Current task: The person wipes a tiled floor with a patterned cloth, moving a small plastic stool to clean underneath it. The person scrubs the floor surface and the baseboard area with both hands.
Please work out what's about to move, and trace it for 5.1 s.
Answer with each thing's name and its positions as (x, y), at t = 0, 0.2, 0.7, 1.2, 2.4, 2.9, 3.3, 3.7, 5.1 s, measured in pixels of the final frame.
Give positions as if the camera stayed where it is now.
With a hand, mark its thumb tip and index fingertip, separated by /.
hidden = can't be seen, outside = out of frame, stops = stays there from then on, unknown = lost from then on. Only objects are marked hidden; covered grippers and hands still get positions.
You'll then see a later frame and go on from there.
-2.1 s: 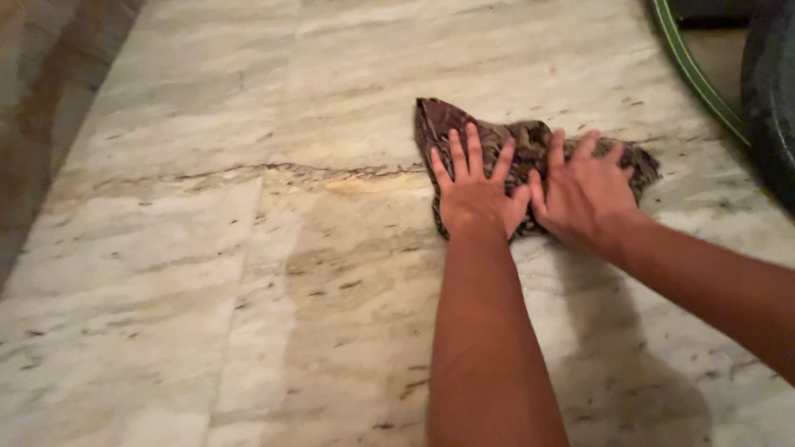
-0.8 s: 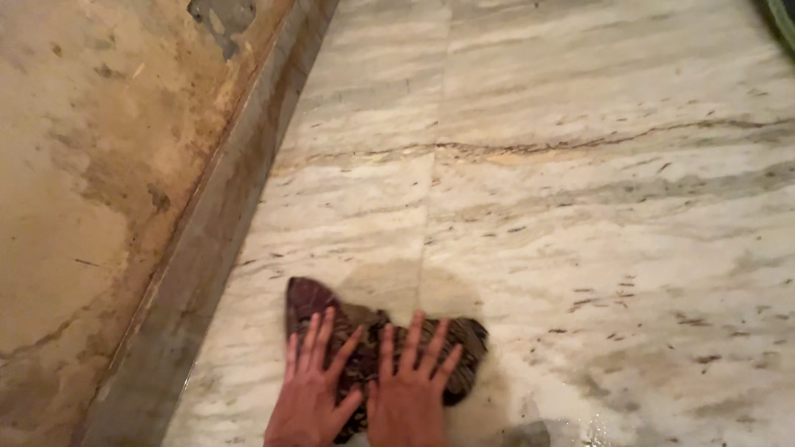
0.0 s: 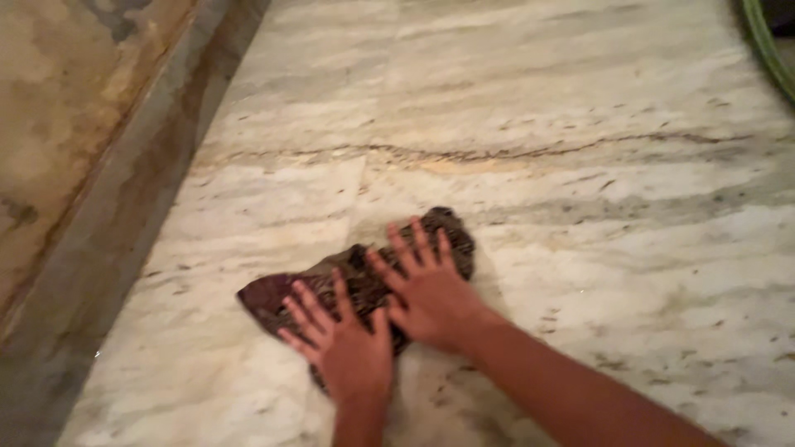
dark patterned cloth: (366, 288) (472, 226) (706, 194) (716, 202) (695, 325) (721, 315) (709, 305) (694, 307) outside
left hand: (381, 308)/(332, 271) (489, 243)/(440, 202) (720, 220)/(681, 161) (722, 227)/(692, 165) (706, 363)/(681, 292) (725, 350)/(706, 282) (710, 340)/(691, 275) (702, 339)/(678, 274) outside
right hand: (386, 300)/(370, 247) (498, 236)/(480, 185) (730, 220)/(740, 163) (732, 227)/(748, 174) (682, 351)/(725, 278) (705, 339)/(739, 277) (699, 335)/(730, 271) (692, 326)/(718, 261) outside

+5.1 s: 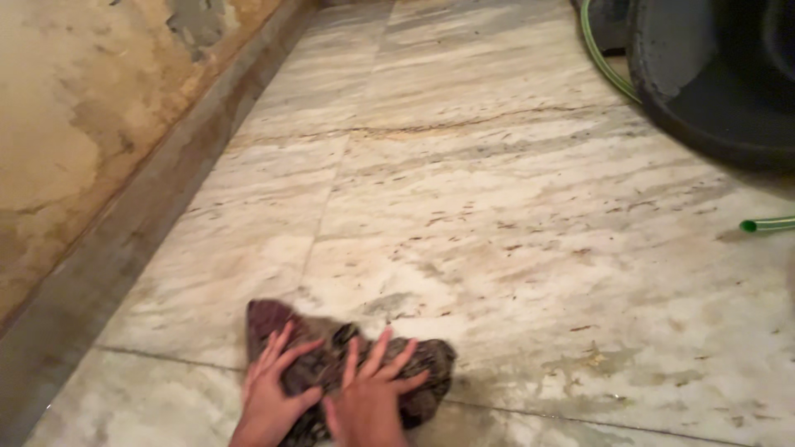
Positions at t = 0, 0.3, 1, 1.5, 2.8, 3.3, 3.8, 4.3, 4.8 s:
dark patterned cloth: (338, 370) (291, 397) (433, 271) (532, 243) (348, 305) (355, 290) (456, 240) (594, 222) (593, 222)
left hand: (316, 396)/(316, 342) (282, 433)/(266, 380) (444, 288)/(392, 260) (533, 262)/(508, 216) (338, 314)/(316, 284) (353, 296)/(323, 262) (463, 240)/(429, 207) (604, 224)/(577, 188) (604, 220)/(577, 187)
right hand: (327, 399)/(357, 338) (284, 438)/(296, 374) (452, 269)/(442, 232) (555, 257)/(541, 214) (358, 323)/(353, 285) (368, 294)/(350, 261) (469, 242)/(454, 210) (608, 227)/(599, 190) (607, 225)/(600, 188)

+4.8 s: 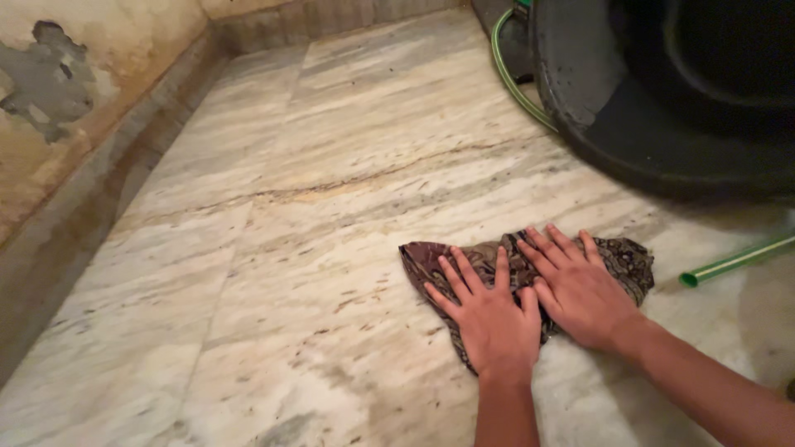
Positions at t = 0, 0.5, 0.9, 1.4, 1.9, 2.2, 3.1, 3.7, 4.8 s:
dark patterned cloth: (522, 283) (572, 296) (610, 357) (494, 418) (449, 384) (437, 358) (511, 387) outside (659, 439)
left hand: (531, 284)/(498, 246) (580, 305)/(552, 261) (607, 370)/(602, 312) (481, 443)/(494, 373) (435, 398)/(440, 337) (425, 369)/(425, 313) (523, 404)/(491, 336) outside/(660, 408) outside/(769, 281)
right hand: (538, 284)/(524, 239) (585, 308)/(584, 261) (617, 374)/(643, 330) (491, 435)/(529, 394) (441, 404)/(470, 346) (431, 378)/(449, 318) (526, 414)/(524, 355) outside/(690, 426) outside

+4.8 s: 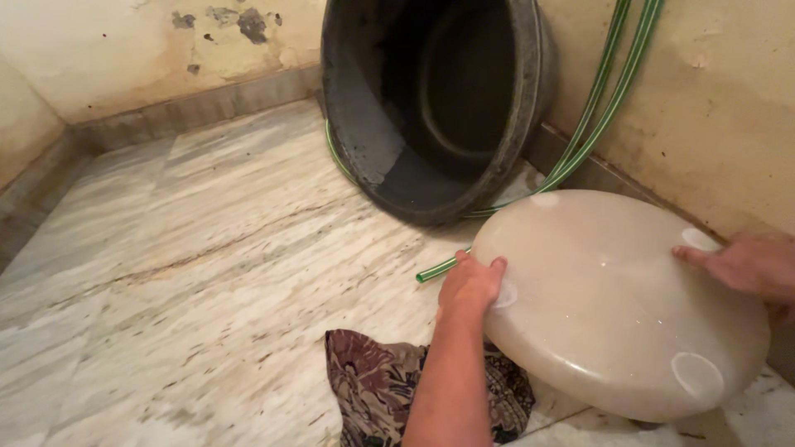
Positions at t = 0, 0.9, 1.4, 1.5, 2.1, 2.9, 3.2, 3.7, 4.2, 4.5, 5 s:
dark patterned cloth: (410, 391) (410, 391) (410, 391) (410, 391) (410, 391) (410, 391) (431, 381) (435, 381) (445, 287) (439, 259) (473, 271)
small beige plastic stool: (619, 298) (520, 241) (278, 233) (255, 244) (262, 268) (281, 189) stops
left hand: (504, 257)/(459, 256) (383, 221)/(363, 259) (134, 237)/(155, 245) (125, 257)/(138, 281) (179, 297)/(183, 338) (237, 232)/(247, 235) (359, 302)/(346, 292) (404, 362)/(369, 328) (425, 273)/(387, 255) (423, 245)/(387, 230) (459, 263)/(427, 250)
right hand: (681, 244)/(722, 256) (615, 187)/(587, 202) (347, 158)/(374, 171) (299, 177)/(329, 181) (303, 225)/(338, 235) (353, 198)/(371, 199) (392, 303)/(395, 296) (435, 382)/(471, 331) (454, 286)/(488, 246) (445, 255)/(479, 216) (484, 276)/(511, 232)

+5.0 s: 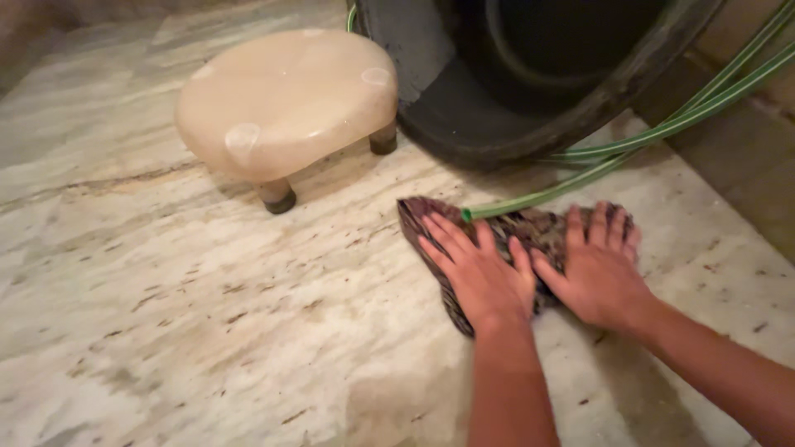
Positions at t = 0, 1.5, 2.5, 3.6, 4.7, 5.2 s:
dark patterned cloth: (522, 248) (604, 281) (634, 251) (656, 292) (742, 374) outside
left hand: (513, 239)/(470, 215) (606, 220)/(553, 221) (714, 247)/(640, 211) (727, 296)/(667, 254) outside/(768, 336) outside
right hand: (537, 258)/(583, 205) (608, 251)/(635, 198) (647, 232)/(667, 182) (662, 276)/(713, 233) (788, 378)/outside outside

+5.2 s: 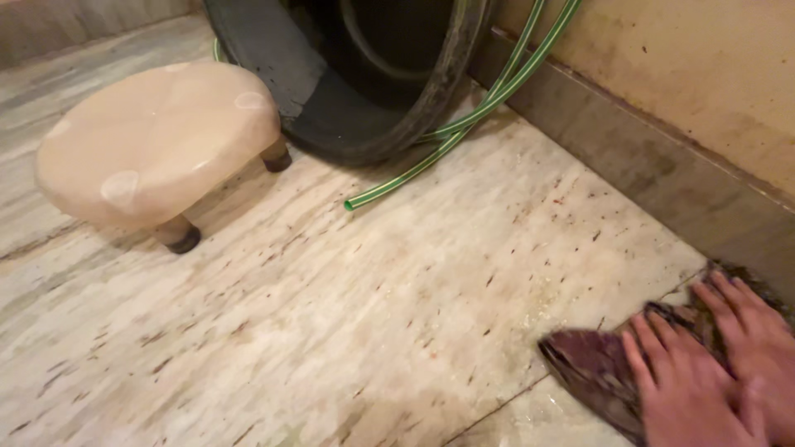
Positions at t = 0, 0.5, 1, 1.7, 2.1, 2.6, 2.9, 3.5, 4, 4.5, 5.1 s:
dark patterned cloth: (665, 354) (528, 228) (517, 204) (560, 265) (578, 282) (587, 314) (578, 306) (641, 303) outside (667, 336) (605, 280)
left hand: (762, 380)/(668, 331) (568, 213)/(527, 196) (557, 190)/(520, 177) (590, 258)/(567, 233) (594, 275)/(579, 234) (603, 307)/(538, 263) (596, 318)/(536, 267) (673, 315)/(616, 261) outside (688, 349)/(650, 278) (618, 284)/(578, 235)
right hand: (693, 352)/(703, 283) (538, 217)/(552, 171) (528, 200)/(539, 157) (573, 265)/(595, 222) (591, 302)/(618, 266) (590, 325)/(629, 290) (598, 303)/(613, 266) (656, 307)/(665, 262) outside (668, 344)/(699, 307) (605, 288)/(626, 241)

